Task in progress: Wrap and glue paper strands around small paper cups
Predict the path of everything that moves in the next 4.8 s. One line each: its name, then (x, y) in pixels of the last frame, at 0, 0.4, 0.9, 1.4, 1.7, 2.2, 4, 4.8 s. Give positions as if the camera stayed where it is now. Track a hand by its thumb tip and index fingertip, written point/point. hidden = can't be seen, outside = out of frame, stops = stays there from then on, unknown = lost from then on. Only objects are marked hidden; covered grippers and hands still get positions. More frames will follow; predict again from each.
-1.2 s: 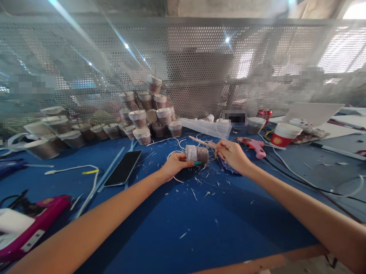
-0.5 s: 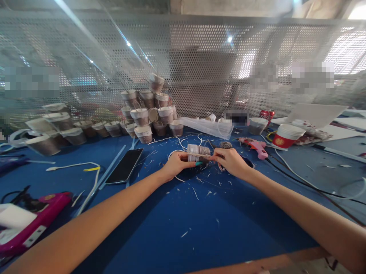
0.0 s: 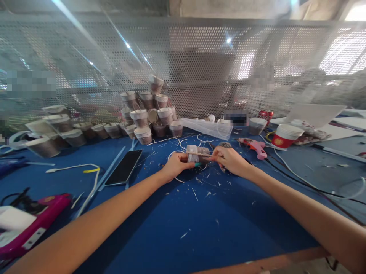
thin wooden stick: (202, 155) (202, 155) (207, 151) (205, 145) (205, 154) (211, 138) (199, 155) (199, 154)
left hand: (198, 166)/(199, 160) (198, 167)/(199, 162) (198, 166)/(199, 160) (198, 164)/(198, 157) (197, 161)/(196, 152) (195, 159)/(193, 148) (196, 164)/(186, 141) (197, 165)/(186, 143)
right hand: (211, 157)/(216, 161) (213, 155)/(218, 162) (212, 149)/(217, 161) (214, 150)/(217, 153) (209, 156)/(214, 158) (220, 144)/(222, 153) (207, 158)/(214, 166) (208, 156)/(213, 164)

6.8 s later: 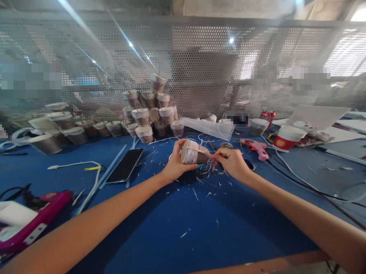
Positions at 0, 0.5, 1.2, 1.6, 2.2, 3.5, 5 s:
small paper cup wrapped in brown and white strands: (194, 153) (195, 154) (195, 153) (194, 153) (189, 153) (169, 141) (177, 145)
thin wooden stick: (202, 152) (205, 151) (216, 149) (218, 133) (213, 137) (209, 144) hidden
left hand: (199, 166)/(188, 142) (199, 167)/(189, 143) (199, 166)/(190, 142) (198, 165)/(188, 141) (182, 147)/(189, 143) (178, 149)/(170, 138) (180, 153)/(180, 139)
right hand: (213, 155)/(215, 163) (214, 154)/(217, 166) (214, 149)/(218, 161) (223, 138)/(226, 154) (218, 146)/(219, 154) (210, 152)/(213, 160) (197, 150)/(195, 143)

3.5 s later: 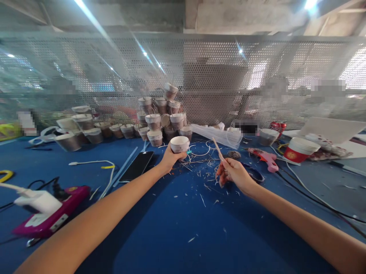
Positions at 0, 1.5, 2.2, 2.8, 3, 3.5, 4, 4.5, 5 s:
small paper cup wrapped in brown and white strands: (180, 146) (187, 150) (201, 162) stops
thin wooden stick: (219, 151) hidden (204, 147) stops
left hand: (188, 154)/(181, 142) (190, 157)/(190, 144) (201, 171)/(204, 155) (198, 170)/(203, 155) (199, 171)/(204, 155) (199, 171)/(204, 155) (198, 170)/(204, 156) stops
right hand: (219, 159)/(222, 167) (207, 157)/(206, 150) (212, 163)/(207, 151) (215, 159)/(207, 148) (213, 161)/(206, 148) (213, 162)/(206, 149) (212, 162)/(206, 150) (211, 165)/(206, 149) (211, 165)/(207, 150)

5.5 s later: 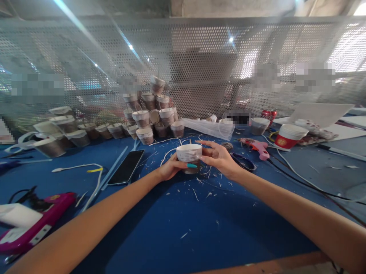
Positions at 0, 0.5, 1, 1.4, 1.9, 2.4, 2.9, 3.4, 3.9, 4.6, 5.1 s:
small paper cup wrapped in brown and white strands: (189, 158) (190, 157) (190, 158) (190, 158) (190, 158) (191, 158) (190, 158) (189, 157) (189, 158) (180, 146) (163, 136)
left hand: (188, 167)/(195, 151) (189, 168)/(195, 151) (190, 169)/(195, 151) (190, 168)/(195, 151) (190, 168)/(194, 151) (191, 168)/(194, 150) (190, 168)/(194, 151) (189, 167)/(194, 151) (189, 167)/(195, 151) (180, 149)/(183, 143) (171, 136)/(163, 131)
right hand: (201, 157)/(197, 143) (202, 158)/(197, 142) (202, 158)/(198, 141) (201, 159)/(198, 142) (201, 158)/(199, 140) (200, 161)/(200, 140) (199, 165)/(199, 140) (200, 165)/(198, 142) (202, 158)/(199, 141) (210, 146)/(203, 145) (198, 185)/(190, 181)

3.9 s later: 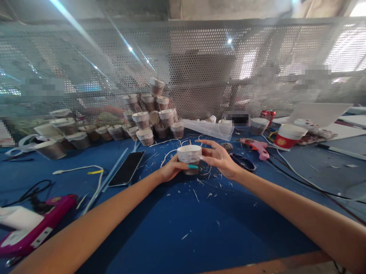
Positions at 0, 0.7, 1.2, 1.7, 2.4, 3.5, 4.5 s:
small paper cup wrapped in brown and white strands: (189, 158) (181, 146) (164, 137) (174, 135) (194, 158) stops
thin brown paper strand: hidden hidden hidden hidden (214, 142) (202, 119) (200, 129)
left hand: (189, 168)/(195, 152) (181, 150)/(183, 144) (171, 137)/(164, 132) (184, 142)/(178, 130) (180, 160)/(187, 141) (171, 121)/(170, 127) (195, 131)/(191, 140)
right hand: (203, 158)/(199, 142) (210, 147)/(203, 146) (198, 186)/(190, 182) (215, 156)/(219, 150) (220, 142)/(218, 144) (231, 125)/(232, 127) (197, 124)/(202, 141)

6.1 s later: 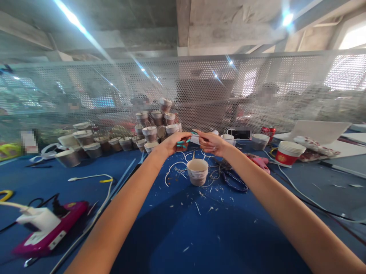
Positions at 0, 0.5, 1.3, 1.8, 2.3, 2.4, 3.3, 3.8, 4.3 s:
left hand: (191, 135)/(189, 139) (191, 132)/(188, 136) (191, 130)/(188, 134) (190, 131)/(187, 135) (189, 132)/(188, 135) (188, 132)/(188, 134) (186, 130)/(188, 135) (184, 129)/(187, 133) (184, 128)/(187, 131)
right hand: (197, 130)/(206, 141) (196, 130)/(208, 142) (200, 129)/(209, 141) (202, 129)/(207, 137) (202, 132)/(204, 135) (202, 132)/(203, 135) (204, 130)/(207, 136) (204, 132)/(205, 135) (208, 132)/(208, 134)

